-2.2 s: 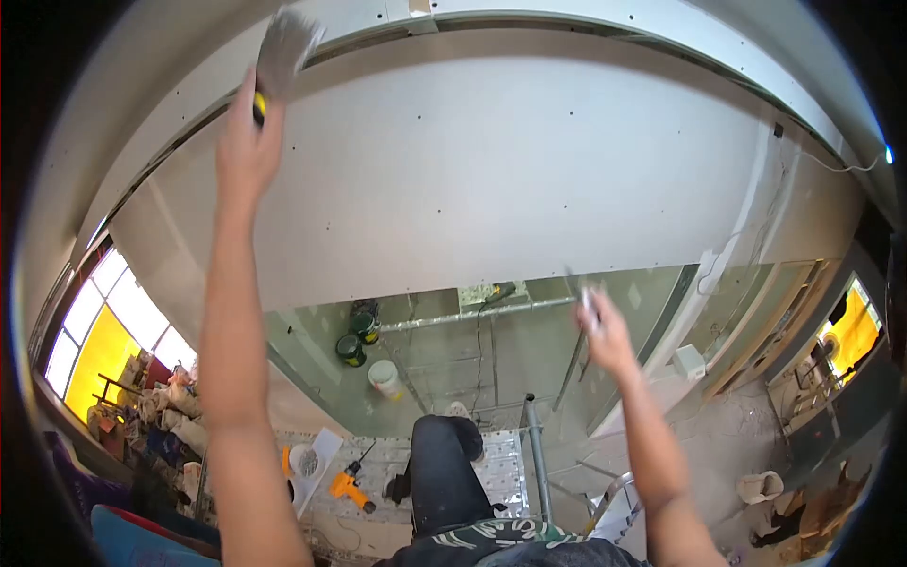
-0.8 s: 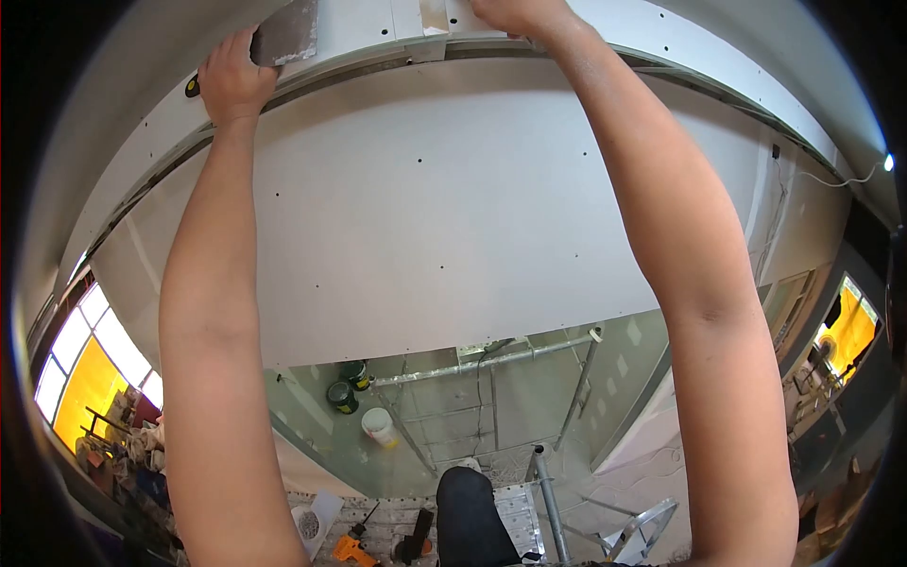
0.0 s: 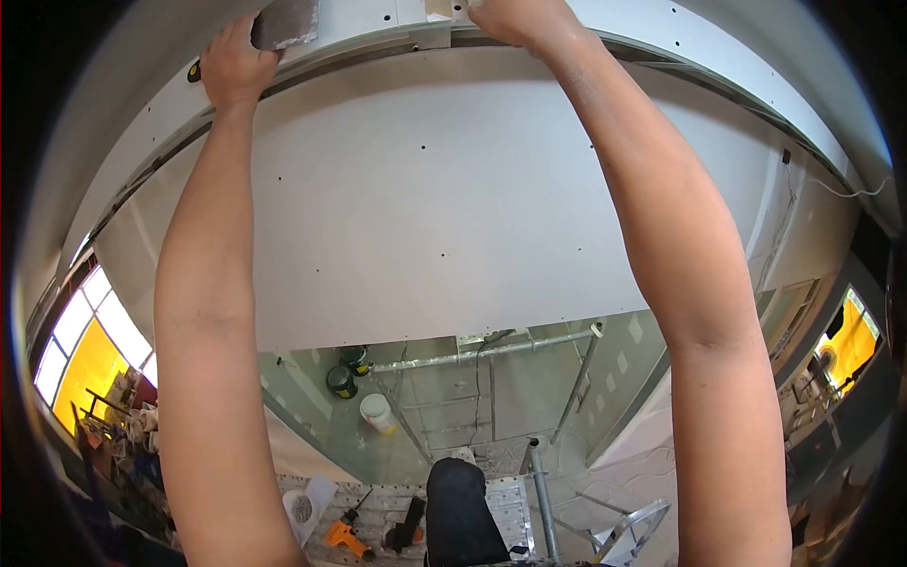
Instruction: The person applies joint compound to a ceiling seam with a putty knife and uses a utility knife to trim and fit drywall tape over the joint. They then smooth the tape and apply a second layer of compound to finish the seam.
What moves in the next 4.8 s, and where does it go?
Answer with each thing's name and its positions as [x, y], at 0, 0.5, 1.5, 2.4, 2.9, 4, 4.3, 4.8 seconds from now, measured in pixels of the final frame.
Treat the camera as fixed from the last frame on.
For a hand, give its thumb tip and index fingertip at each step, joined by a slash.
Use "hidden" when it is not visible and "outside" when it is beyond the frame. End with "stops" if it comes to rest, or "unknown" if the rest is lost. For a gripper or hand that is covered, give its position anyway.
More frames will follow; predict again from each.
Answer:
silver utility knife: hidden outside [498, 16] [549, 6] hidden hidden hidden hidden
right hand: outside outside [498, 22]/[481, 6] [544, 3]/outside outside outside outside outside

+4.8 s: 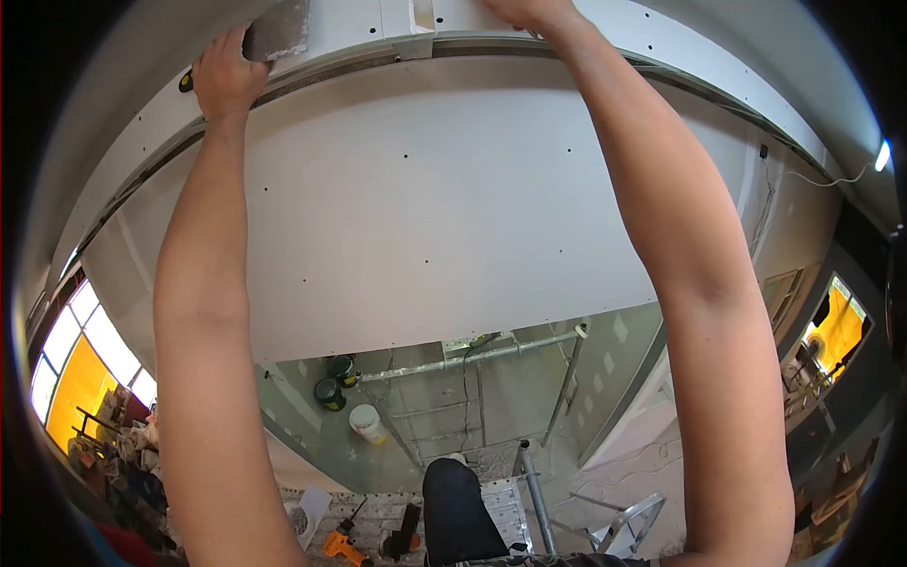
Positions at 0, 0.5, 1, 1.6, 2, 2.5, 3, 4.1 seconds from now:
silver utility knife: hidden hidden outside [481, 7] [480, 16] hidden hidden hidden
right hand: outside outside outside outside outside outside [476, 2]/outside outside

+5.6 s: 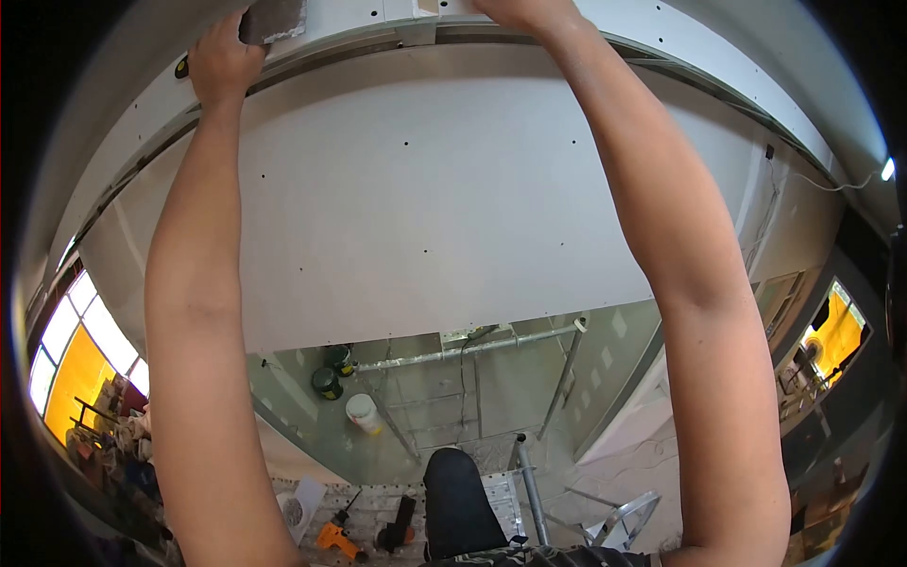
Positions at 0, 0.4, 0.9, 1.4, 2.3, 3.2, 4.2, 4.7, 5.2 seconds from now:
silver utility knife: hidden [466, 17] [474, 3] outside [468, 9] hidden outside [471, 8] outside
right hand: outside [473, 17]/[469, 12] outside outside [481, 11]/[480, 4] outside outside [470, 1]/outside outside

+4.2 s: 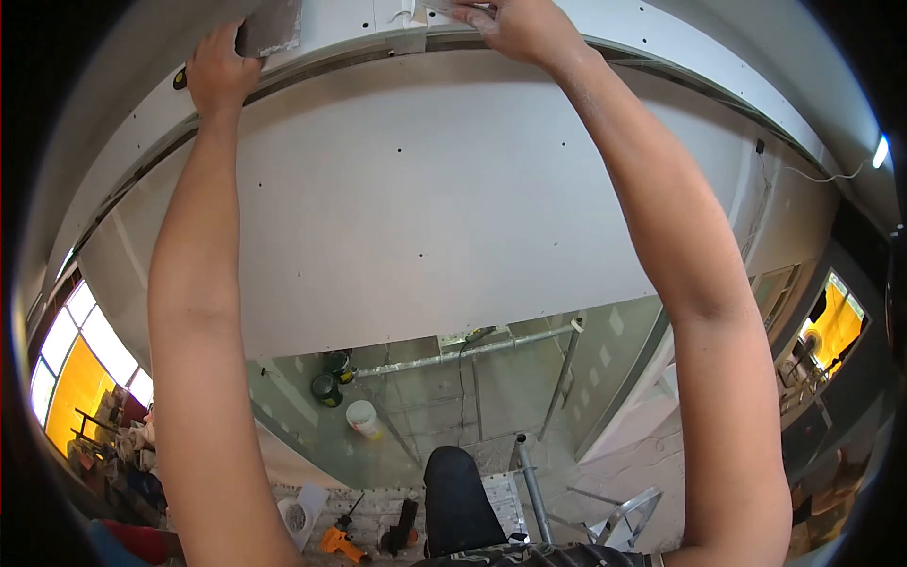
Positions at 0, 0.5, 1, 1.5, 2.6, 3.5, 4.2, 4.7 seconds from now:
right hand: [464, 7]/[463, 0] [457, 11]/[454, 3] [469, 2]/outside outside [462, 11]/[465, 2] [461, 1]/outside [472, 8]/outside outside

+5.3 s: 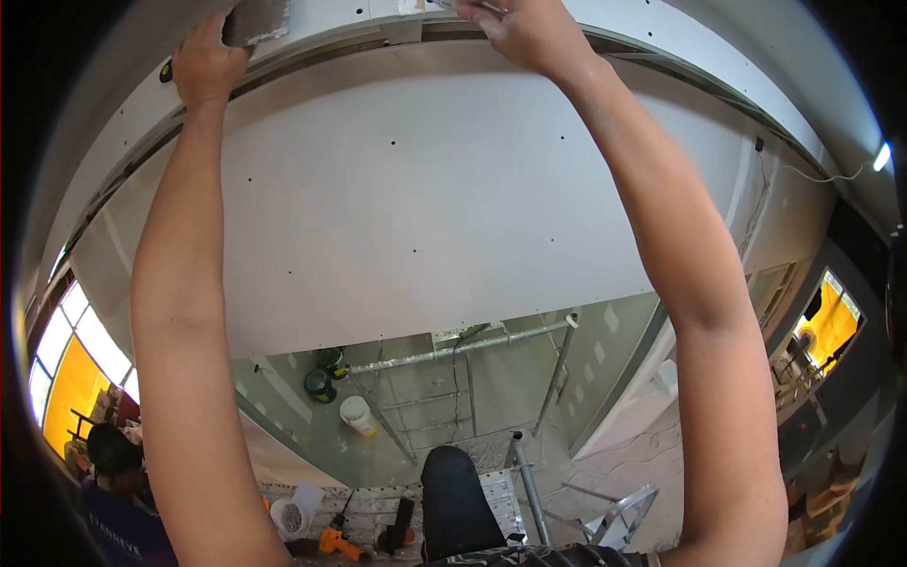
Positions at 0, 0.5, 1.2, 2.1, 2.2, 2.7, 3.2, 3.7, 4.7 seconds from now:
wide putty knife with black and yellow handle: [240, 27] [239, 26] [186, 146] [513, 484] [515, 483] [520, 482] [520, 481] [499, 492] [597, 504]
silver utility knife: [475, 6] [481, 15] [552, 450] [421, 40] [422, 41] [422, 42] [429, 34] [546, 444] [538, 526]
left hand: [230, 31]/[227, 8] [227, 33]/[225, 9] [202, 100]/[213, 92] [517, 489]/[510, 492] [517, 488]/[510, 492] [525, 487]/[514, 495] [524, 489]/[515, 497] [514, 489]/[493, 483] [536, 504]/[543, 499]
right hand: [476, 4]/outside [478, 12]/[480, 7] [549, 429]/[547, 434] [412, 61]/[436, 65] [411, 58]/[436, 62] [410, 58]/[436, 62] [420, 36]/[440, 47] [540, 447]/[549, 444] [603, 499]/[594, 496]

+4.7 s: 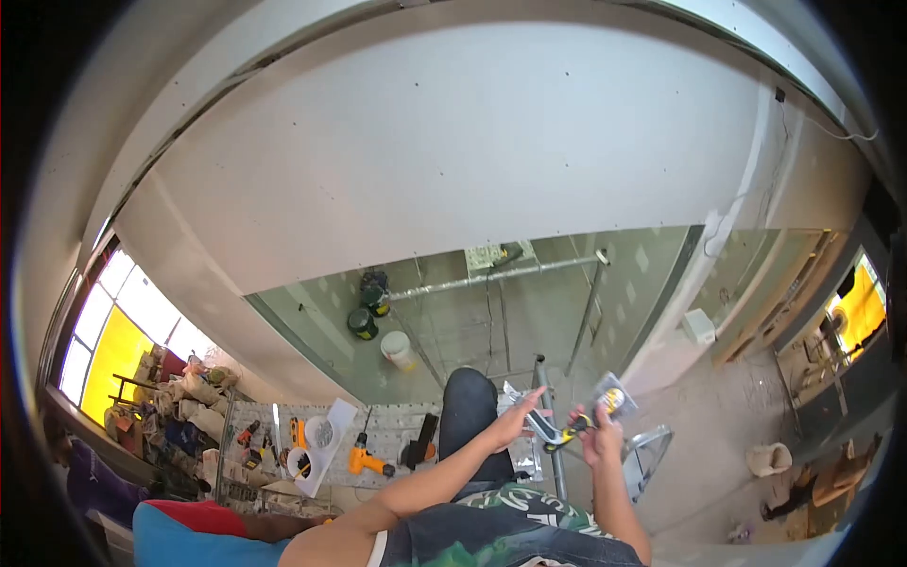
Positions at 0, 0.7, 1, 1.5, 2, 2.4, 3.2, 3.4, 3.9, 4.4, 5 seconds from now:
wide putty knife with black and yellow handle: [595, 410] [615, 501] [621, 507] [620, 498] [620, 494] [621, 487] [623, 480] [623, 480] [620, 478] [624, 480] [627, 484]
silver utility knife: [536, 420] outside outside outside outside outside outside outside outside outside outside
left hand: [534, 393]/[544, 396] outside outside outside outside outside outside outside outside outside outside
right hand: [601, 403]/[594, 403] [613, 497]/[611, 507] [624, 500]/[628, 509] [624, 491]/[636, 503] [619, 483]/[623, 500] [617, 476]/[616, 497] [624, 472]/[611, 496] [619, 482]/[618, 490] [617, 482]/[616, 489] [619, 481]/[616, 489] [623, 487]/[620, 495]

